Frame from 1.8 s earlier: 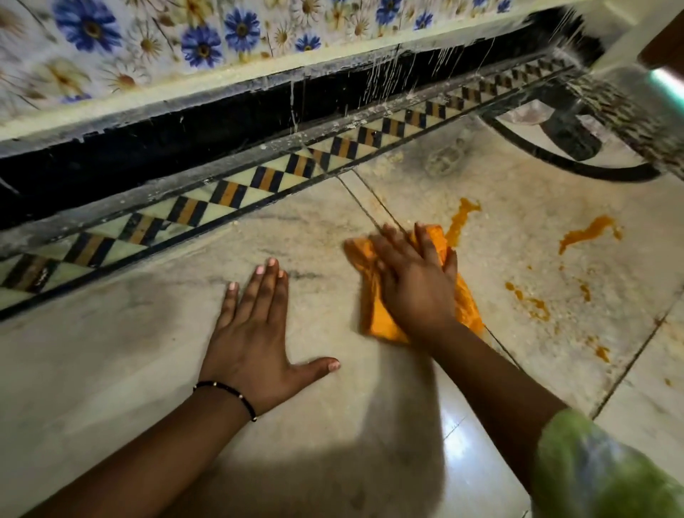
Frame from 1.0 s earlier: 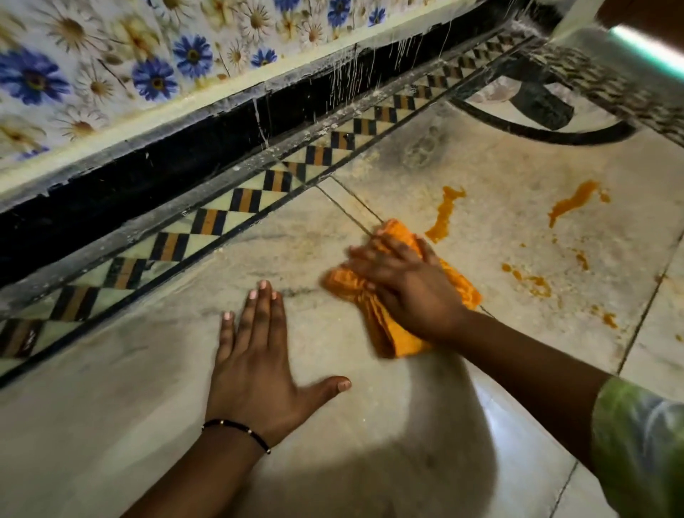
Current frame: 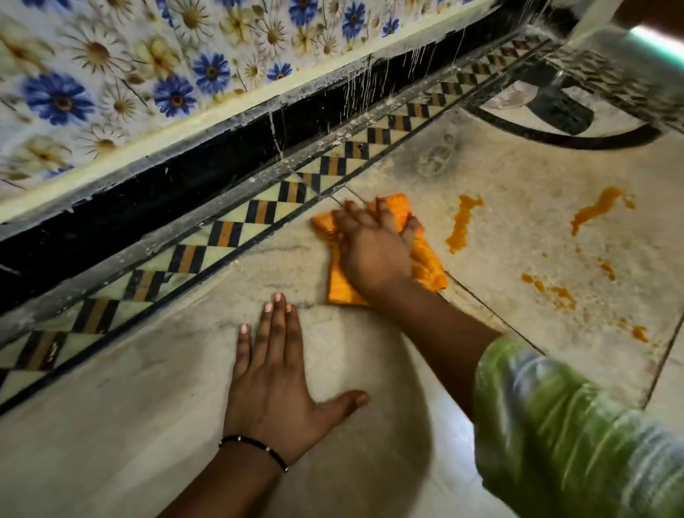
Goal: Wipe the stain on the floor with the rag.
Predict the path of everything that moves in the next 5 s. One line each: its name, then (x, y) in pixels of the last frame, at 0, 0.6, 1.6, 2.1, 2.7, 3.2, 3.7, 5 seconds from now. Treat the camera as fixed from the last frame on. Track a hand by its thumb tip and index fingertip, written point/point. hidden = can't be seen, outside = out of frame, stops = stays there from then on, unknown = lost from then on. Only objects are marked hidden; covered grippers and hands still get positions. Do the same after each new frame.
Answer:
orange rag: (379, 252) (362, 310) (591, 454) (679, 435) outside outside (666, 340) (609, 360)
left hand: (365, 388)/(289, 307) (361, 387)/(279, 301) (378, 400)/(326, 308) (579, 396)/(476, 298) (542, 384)/(462, 315) (538, 384)/(459, 315) (541, 383)/(460, 312) (546, 384)/(460, 313)
right hand: (336, 230)/(333, 200) (322, 317)/(295, 289) (574, 492)/(517, 432) (642, 473)/(598, 400) (651, 405)/(618, 362) (665, 404)/(630, 356) (624, 356)/(588, 315) (566, 370)/(537, 326)

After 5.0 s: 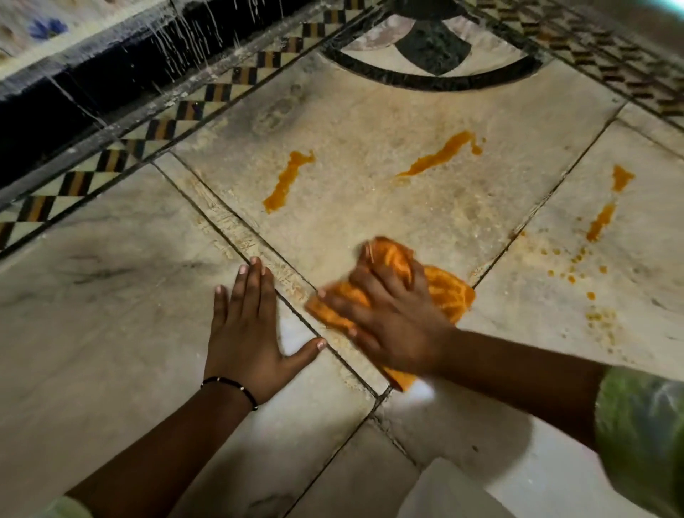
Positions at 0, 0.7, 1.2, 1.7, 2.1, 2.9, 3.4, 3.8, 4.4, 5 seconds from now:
orange rag: (391, 310) (492, 305) (499, 368) (457, 339) (397, 282) (608, 493) (588, 511) (569, 357) (540, 372) (551, 378)
left hand: (324, 335)/(269, 272) (323, 335)/(269, 270) (325, 336)/(267, 273) (323, 336)/(266, 273) (322, 336)/(266, 273) (413, 346)/(382, 281) (467, 362)/(447, 292) (469, 386)/(452, 300) (465, 384)/(444, 300) (466, 385)/(444, 299)
right hand: (350, 321)/(329, 281) (446, 317)/(426, 272) (455, 385)/(429, 339) (414, 353)/(390, 315) (351, 283)/(338, 244) (536, 461)/(534, 400) (523, 479)/(516, 421) (529, 324)/(537, 285) (495, 346)/(494, 304) (505, 363)/(496, 319)

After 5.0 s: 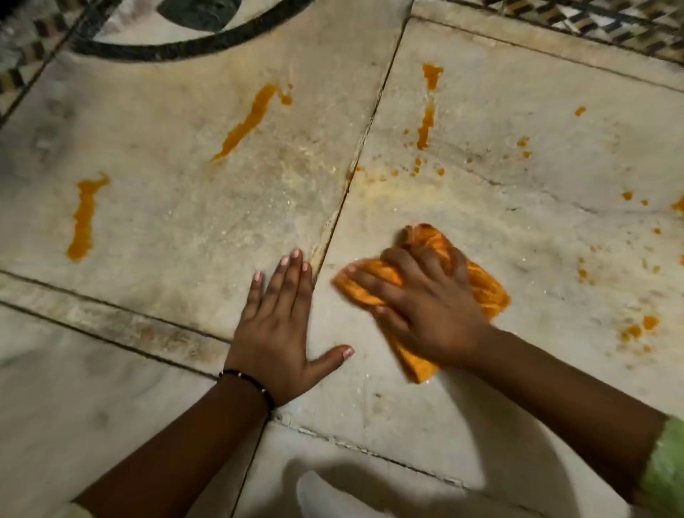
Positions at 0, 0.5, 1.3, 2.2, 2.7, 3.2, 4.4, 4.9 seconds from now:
orange rag: (421, 297) (418, 311) (548, 315) (404, 247) (628, 428) outside (674, 450) (575, 367)
left hand: (350, 341)/(305, 267) (351, 340)/(305, 261) (351, 339)/(308, 260) (350, 340)/(308, 266) (350, 346)/(309, 265) (485, 371)/(461, 289) stops
right hand: (377, 303)/(359, 264) (376, 317)/(362, 275) (493, 312)/(484, 267) (358, 247)/(351, 207) (565, 382)/(572, 340) outside (618, 402)/(629, 358) (530, 342)/(531, 297)

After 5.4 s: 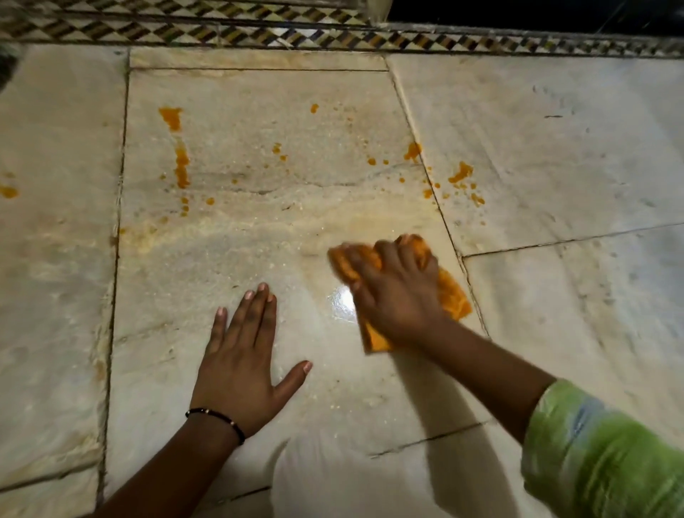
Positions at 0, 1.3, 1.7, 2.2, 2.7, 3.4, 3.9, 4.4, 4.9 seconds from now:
orange rag: (398, 293) (371, 300) (334, 253) (360, 239) (436, 266) (420, 280) (465, 281) (532, 266) (442, 261)
left hand: (305, 358)/(270, 300) (288, 350)/(238, 283) (290, 349)/(237, 282) (290, 348)/(236, 280) (290, 348)/(235, 280) (290, 349)/(235, 281) (354, 288)/(320, 231) (358, 254)/(327, 209) (358, 255)/(327, 213)
right hand: (357, 279)/(355, 240) (328, 312)/(310, 276) (285, 260)/(278, 226) (310, 233)/(310, 202) (387, 250)/(388, 220) (368, 259)/(380, 223) (424, 256)/(428, 231) (495, 233)/(508, 217) (407, 241)/(406, 212)

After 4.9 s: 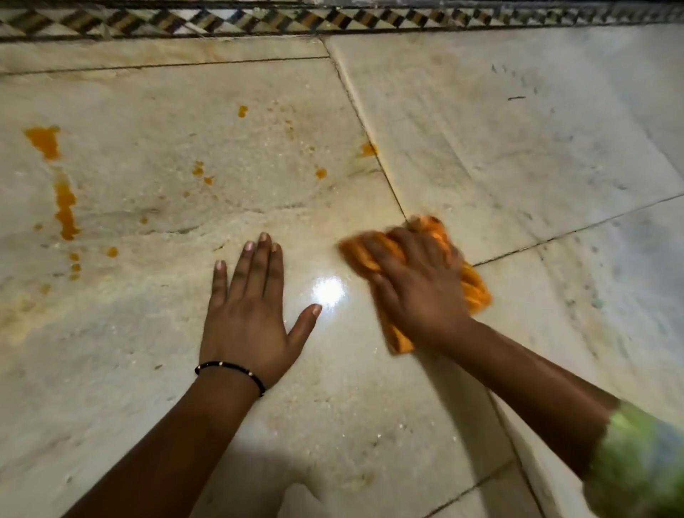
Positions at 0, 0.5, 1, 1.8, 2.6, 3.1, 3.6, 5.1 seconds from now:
orange rag: (417, 281) (382, 269) (414, 289) (345, 271) (469, 267) (406, 227) (346, 222) (349, 187)
left hand: (316, 298)/(272, 245) (304, 299)/(264, 239) (296, 318)/(255, 264) (276, 313)/(253, 269) (302, 313)/(257, 272) (308, 316)/(256, 269) stops
right hand: (374, 270)/(369, 232) (344, 263)/(338, 232) (515, 214)/(502, 195) (314, 268)/(301, 224) (441, 253)/(448, 221) (369, 235)/(362, 199) (309, 241)/(293, 202) (302, 180)/(299, 157)

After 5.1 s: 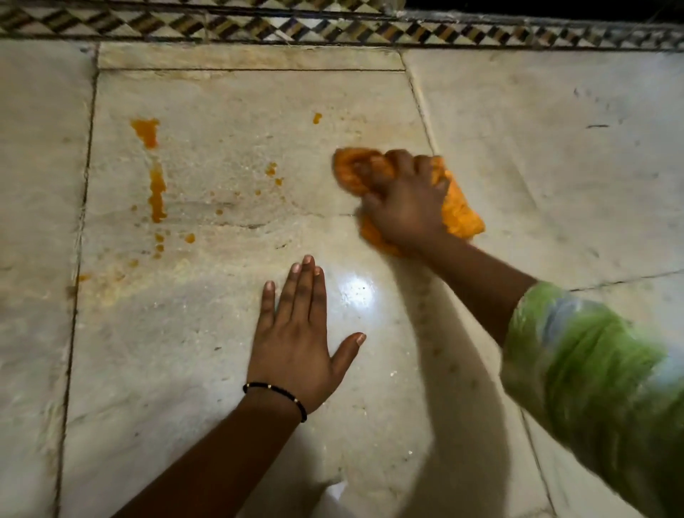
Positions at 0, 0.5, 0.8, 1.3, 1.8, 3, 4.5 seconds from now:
orange rag: (408, 201) (497, 201) (490, 302) (448, 306) (395, 304) (270, 346) (161, 406)
left hand: (358, 326)/(313, 272) (359, 329)/(315, 270) (358, 327)/(316, 270) (359, 328)/(311, 267) (330, 341)/(259, 272) (63, 476)/(57, 348) (19, 446)/(6, 367)
right hand: (365, 191)/(364, 167) (453, 175)/(464, 158) (456, 311)/(438, 276) (414, 325)/(391, 289) (363, 328)/(339, 296) (272, 295)/(257, 242) (199, 344)/(221, 311)

